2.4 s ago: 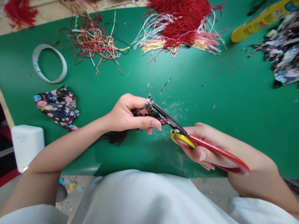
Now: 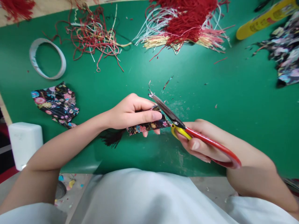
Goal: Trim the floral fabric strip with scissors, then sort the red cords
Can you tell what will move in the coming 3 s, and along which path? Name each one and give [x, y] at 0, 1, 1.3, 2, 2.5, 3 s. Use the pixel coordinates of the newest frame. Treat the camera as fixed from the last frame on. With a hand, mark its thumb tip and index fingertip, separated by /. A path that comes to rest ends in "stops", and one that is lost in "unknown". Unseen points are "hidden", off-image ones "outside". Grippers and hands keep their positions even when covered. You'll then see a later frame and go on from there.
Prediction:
red and yellow handled scissors: [181, 125] [182, 126] [181, 126] [196, 113] [197, 122] [236, 106]
black floral fabric piece with tassel: [148, 125] [145, 122] [145, 121] [152, 132] [152, 131] [167, 122]
left hand: [171, 121]/[160, 127] [173, 113]/[156, 121] [174, 110]/[151, 122] [169, 120]/[155, 129] [167, 123]/[157, 130] [162, 136]/[161, 136]
right hand: [187, 146]/[189, 147] [185, 139]/[182, 147] [188, 148]/[182, 146] [163, 130]/[171, 129] [168, 128]/[174, 133] [185, 116]/[193, 125]

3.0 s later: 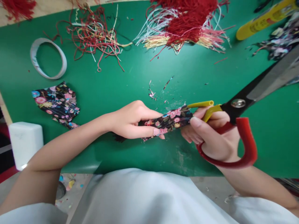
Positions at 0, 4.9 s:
black floral fabric piece with tassel: [167, 122] [141, 78]
left hand: [163, 136]/[161, 136] [171, 112]/[157, 111]

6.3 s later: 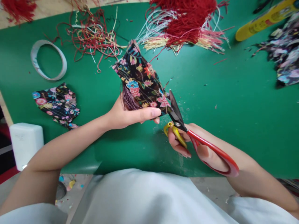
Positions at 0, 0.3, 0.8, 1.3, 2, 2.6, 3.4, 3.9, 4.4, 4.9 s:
red and yellow handled scissors: [182, 126] [182, 127] [183, 127] [181, 124] [203, 116] [233, 106] [189, 117] [184, 124] [185, 126] [182, 124]
black floral fabric piece with tassel: [140, 80] [140, 80] [141, 80] [139, 80] [152, 98] [181, 92] [139, 79] stops
right hand: [203, 149]/[175, 147] [202, 148]/[174, 145] [198, 155]/[178, 145] [190, 151]/[179, 144] [173, 132]/[177, 130] [190, 119]/[193, 124] [194, 145]/[174, 132] [194, 152]/[177, 139] [196, 156]/[178, 144] [192, 150]/[176, 143]

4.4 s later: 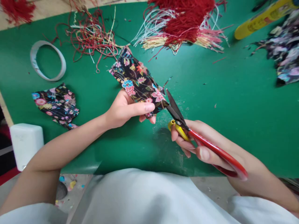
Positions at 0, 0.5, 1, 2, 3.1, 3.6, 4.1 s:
red and yellow handled scissors: [184, 125] [181, 123] [179, 122] [180, 126] [178, 122] [177, 122] [184, 113]
left hand: [164, 104]/[151, 108] [161, 102]/[150, 110] [163, 102]/[150, 110] [155, 91]/[149, 107] [155, 94]/[150, 107] [155, 93]/[149, 107] [150, 95]/[155, 115]
right hand: [194, 155]/[177, 143] [190, 149]/[175, 143] [184, 143]/[182, 143] [190, 148]/[176, 144] [178, 142]/[176, 142] [174, 136]/[179, 141] [185, 129]/[183, 137]

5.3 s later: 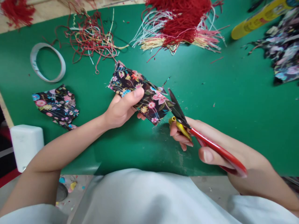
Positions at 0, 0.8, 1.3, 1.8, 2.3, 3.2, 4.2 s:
red and yellow handled scissors: [185, 123] [183, 127] [182, 128] [180, 129] [180, 128] [179, 128] [180, 130]
right hand: [197, 145]/[177, 137] [198, 157]/[173, 144] [197, 157]/[174, 145] [191, 153]/[173, 145] [195, 156]/[178, 148] [188, 154]/[182, 148] [206, 158]/[177, 148]

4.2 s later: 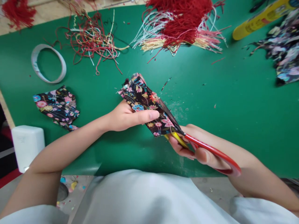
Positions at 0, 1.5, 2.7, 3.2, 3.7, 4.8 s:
black floral fabric piece with tassel: [146, 105] [149, 96] [151, 110] [153, 113] stops
left hand: [166, 115]/[162, 118] [154, 96]/[154, 96] [160, 104]/[154, 110] [161, 109]/[155, 115] [162, 108]/[154, 116] [160, 111]/[156, 113]
right hand: [207, 161]/[178, 150] [198, 154]/[183, 147] [201, 159]/[177, 149] [201, 156]/[182, 150] [194, 153]/[179, 149] [186, 153]/[182, 149]

